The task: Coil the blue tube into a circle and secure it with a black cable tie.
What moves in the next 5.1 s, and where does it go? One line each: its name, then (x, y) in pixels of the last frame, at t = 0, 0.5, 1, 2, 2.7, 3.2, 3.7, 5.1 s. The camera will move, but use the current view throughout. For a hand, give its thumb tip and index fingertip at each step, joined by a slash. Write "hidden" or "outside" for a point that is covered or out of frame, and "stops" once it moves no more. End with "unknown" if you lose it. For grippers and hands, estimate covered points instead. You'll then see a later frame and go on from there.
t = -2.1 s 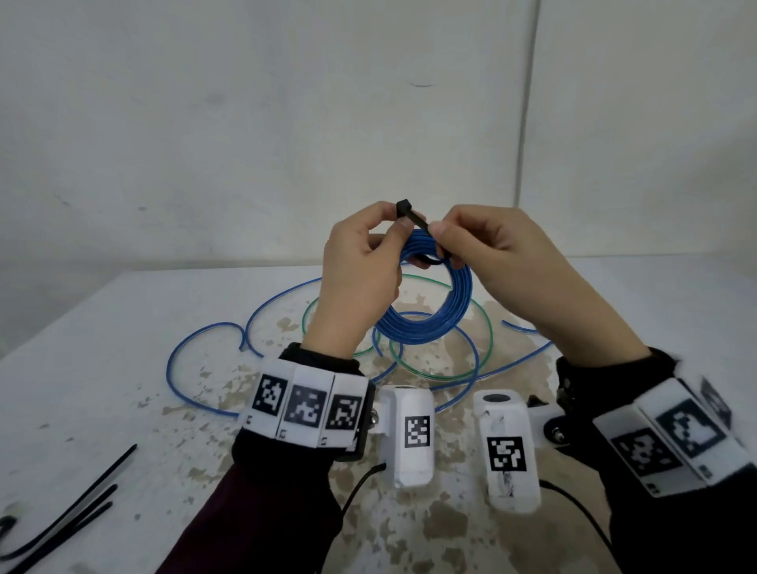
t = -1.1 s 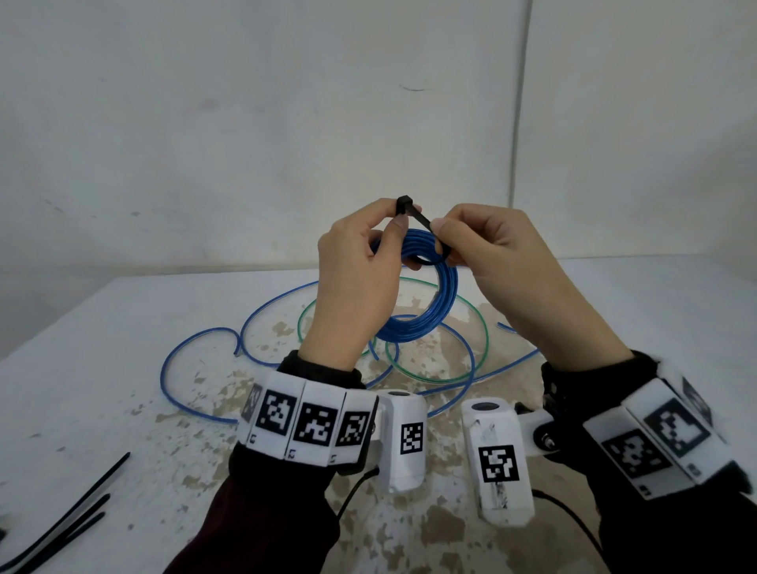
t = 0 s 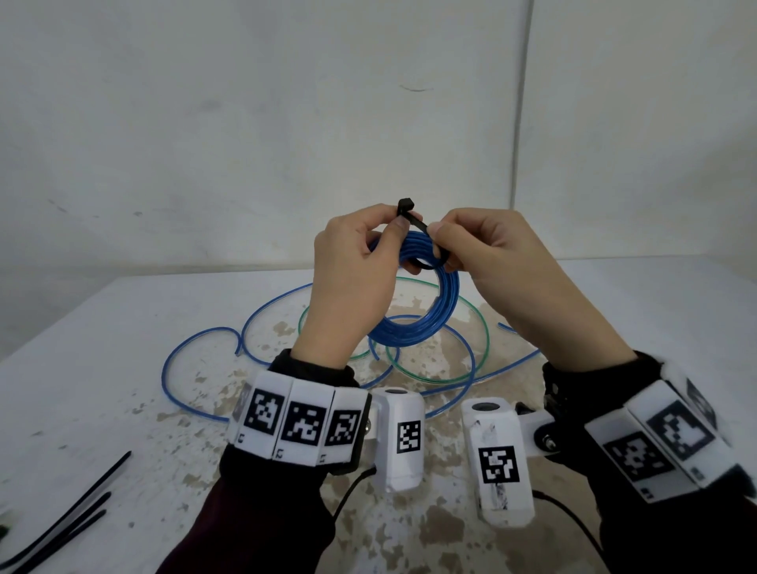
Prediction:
coiled blue tube: (409, 289) (415, 292) (413, 293) (429, 318) (424, 317) (420, 315) (428, 312) (430, 309)
black cable tie: (422, 226) (427, 220) (432, 222) (466, 239) (461, 224) (452, 225) (457, 209) (463, 210)
left hand: (398, 214)/(420, 220) (400, 217)/(421, 233) (406, 214)/(421, 232) (438, 241)/(457, 265) (431, 234)/(450, 251) (427, 236)/(448, 256) (431, 230)/(457, 242) (455, 231)/(468, 257)
right hand: (431, 225)/(437, 262) (439, 219)/(447, 256) (440, 219)/(445, 256) (477, 190)/(480, 208) (455, 204)/(472, 223) (440, 229)/(447, 249) (442, 214)/(455, 233) (448, 215)/(467, 230)

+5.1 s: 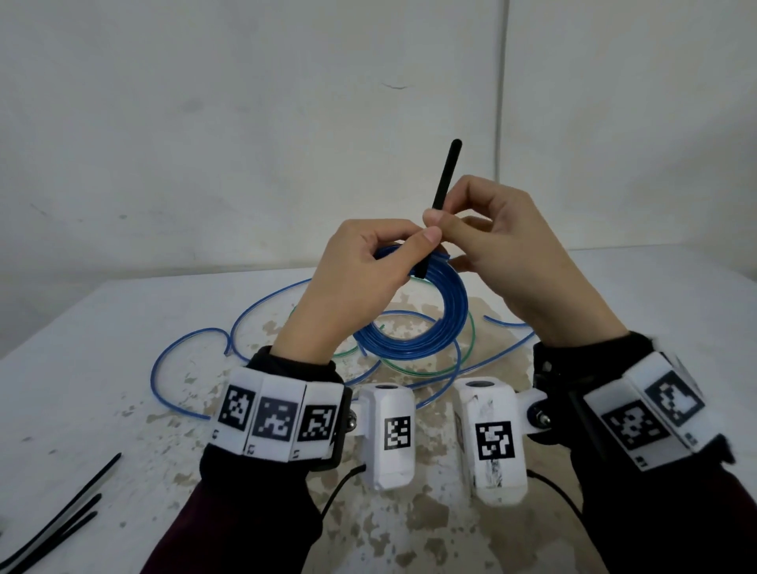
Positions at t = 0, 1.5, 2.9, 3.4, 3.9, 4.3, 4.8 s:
coiled blue tube: (409, 303) outside outside outside outside outside outside
black cable tie: (439, 206) outside outside outside outside outside outside
left hand: (431, 227)/(445, 251) (658, 316)/(700, 331) (620, 358)/(646, 366) stops
right hand: (425, 211)/(443, 225) outside outside outside outside outside outside

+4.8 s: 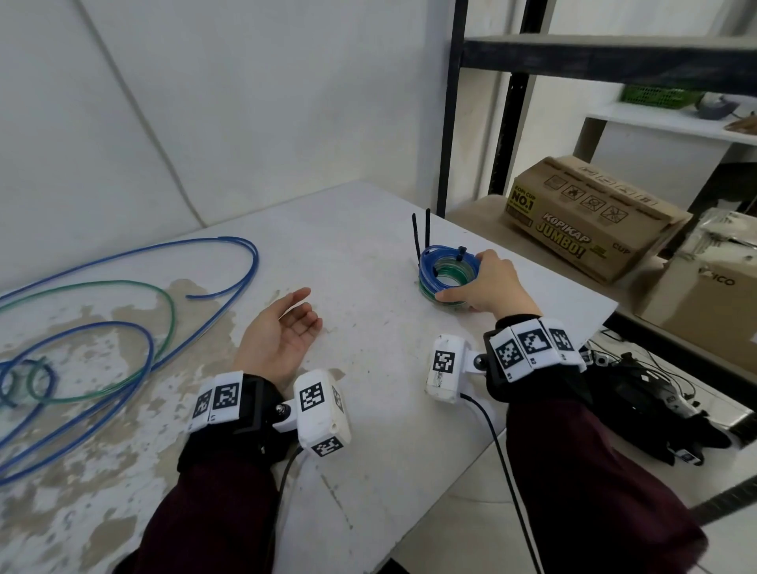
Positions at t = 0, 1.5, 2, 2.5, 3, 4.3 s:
coiled blue tube: (451, 271) (436, 275) hidden hidden hidden hidden
black cable tie: (461, 252) (439, 253) hidden hidden hidden hidden
blue tube: (69, 386) (69, 386) (53, 405) (49, 385) (60, 285) (37, 314)
left hand: (296, 294)/(311, 292) (195, 301)/(220, 312) outside outside outside outside
right hand: (430, 294)/(472, 262) (214, 301)/(216, 294) (74, 360)/(88, 336) (9, 286)/(20, 288) (12, 185)/outside outside

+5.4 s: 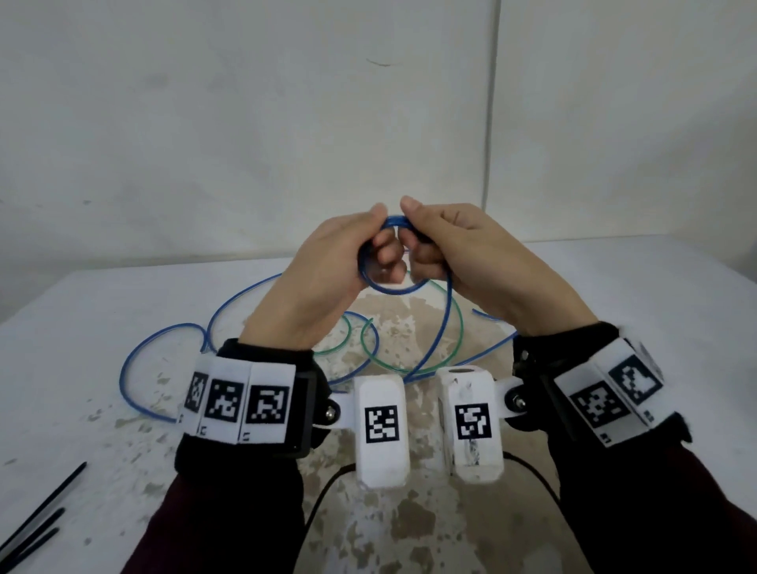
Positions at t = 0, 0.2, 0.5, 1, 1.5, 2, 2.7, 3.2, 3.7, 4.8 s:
blue tube: (408, 278) (403, 265) (396, 254) (396, 246) (393, 235) (414, 277) (406, 257) (376, 240) (399, 265) (400, 237)
left hand: (382, 204)/(384, 245) (369, 209)/(373, 240) (366, 200)/(372, 229) (364, 193)/(360, 232) (349, 181)/(358, 217) (390, 219)/(383, 266) (386, 204)/(376, 245) (353, 183)/(353, 227) (387, 211)/(393, 262) (367, 182)/(370, 228)
right hand: (405, 199)/(412, 245) (406, 195)/(411, 239) (408, 188)/(404, 230) (411, 187)/(408, 229) (420, 187)/(404, 224) (406, 209)/(410, 255) (414, 195)/(421, 235) (401, 212)/(380, 238) (406, 212)/(413, 251) (417, 179)/(403, 226)

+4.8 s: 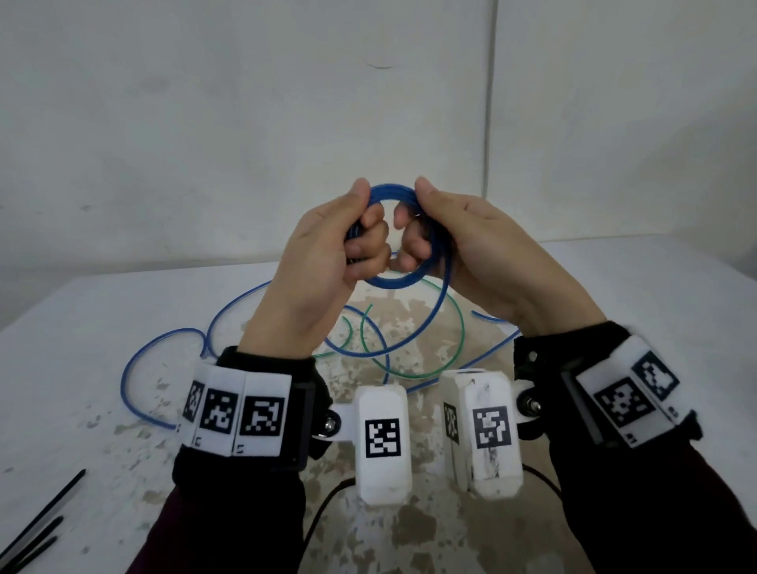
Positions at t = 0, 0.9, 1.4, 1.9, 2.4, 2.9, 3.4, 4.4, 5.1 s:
blue tube: (396, 240) (410, 279) (414, 258) (391, 256) (384, 224) (390, 230) (409, 269) (399, 255) (400, 240)
left hand: (364, 186)/(367, 231) (400, 232)/(400, 262) (388, 208)/(398, 241) (388, 201)/(387, 243) (346, 174)/(366, 210) (357, 179)/(367, 221) (387, 214)/(392, 255) (378, 206)/(386, 245) (374, 190)/(381, 233)
right hand: (414, 182)/(400, 229) (402, 218)/(405, 261) (418, 192)/(426, 237) (438, 179)/(418, 225) (417, 190)/(403, 232) (421, 182)/(393, 219) (411, 202)/(414, 243) (409, 193)/(403, 246) (417, 178)/(406, 226)

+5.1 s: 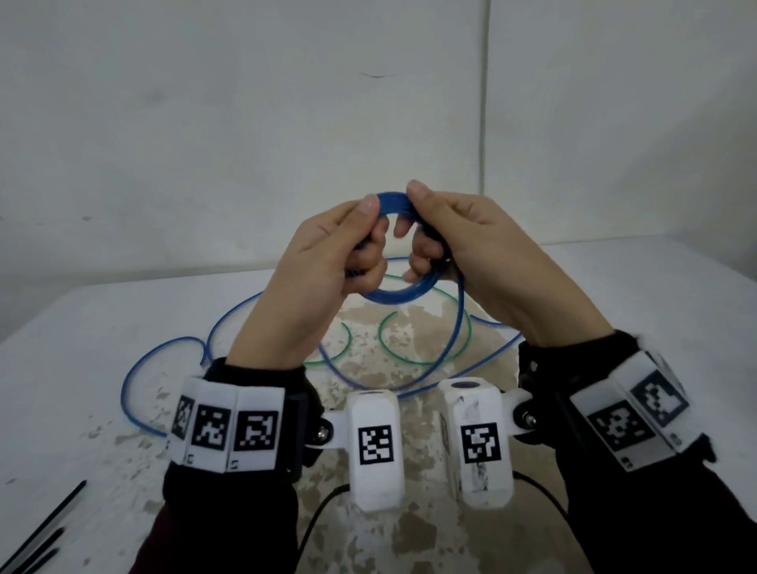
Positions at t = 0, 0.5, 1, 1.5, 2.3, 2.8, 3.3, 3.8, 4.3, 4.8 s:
blue tube: (395, 249) (388, 241) (391, 254) (389, 277) (346, 204) (408, 235) (381, 237) (385, 204) (399, 302) (360, 251)
left hand: (368, 200)/(376, 242) (361, 190)/(357, 240) (371, 201)/(367, 254) (373, 224)/(372, 265) (293, 164)/(318, 202) (369, 211)/(377, 245) (343, 187)/(362, 229) (330, 183)/(357, 213) (386, 240)/(389, 292) (327, 182)/(340, 232)
right hand: (411, 187)/(401, 234) (415, 189)/(394, 231) (408, 190)/(406, 237) (401, 214)/(386, 262) (398, 214)/(361, 223) (438, 182)/(429, 223) (426, 198)/(389, 222) (434, 185)/(410, 212) (395, 241)/(393, 286) (407, 213)/(366, 248)

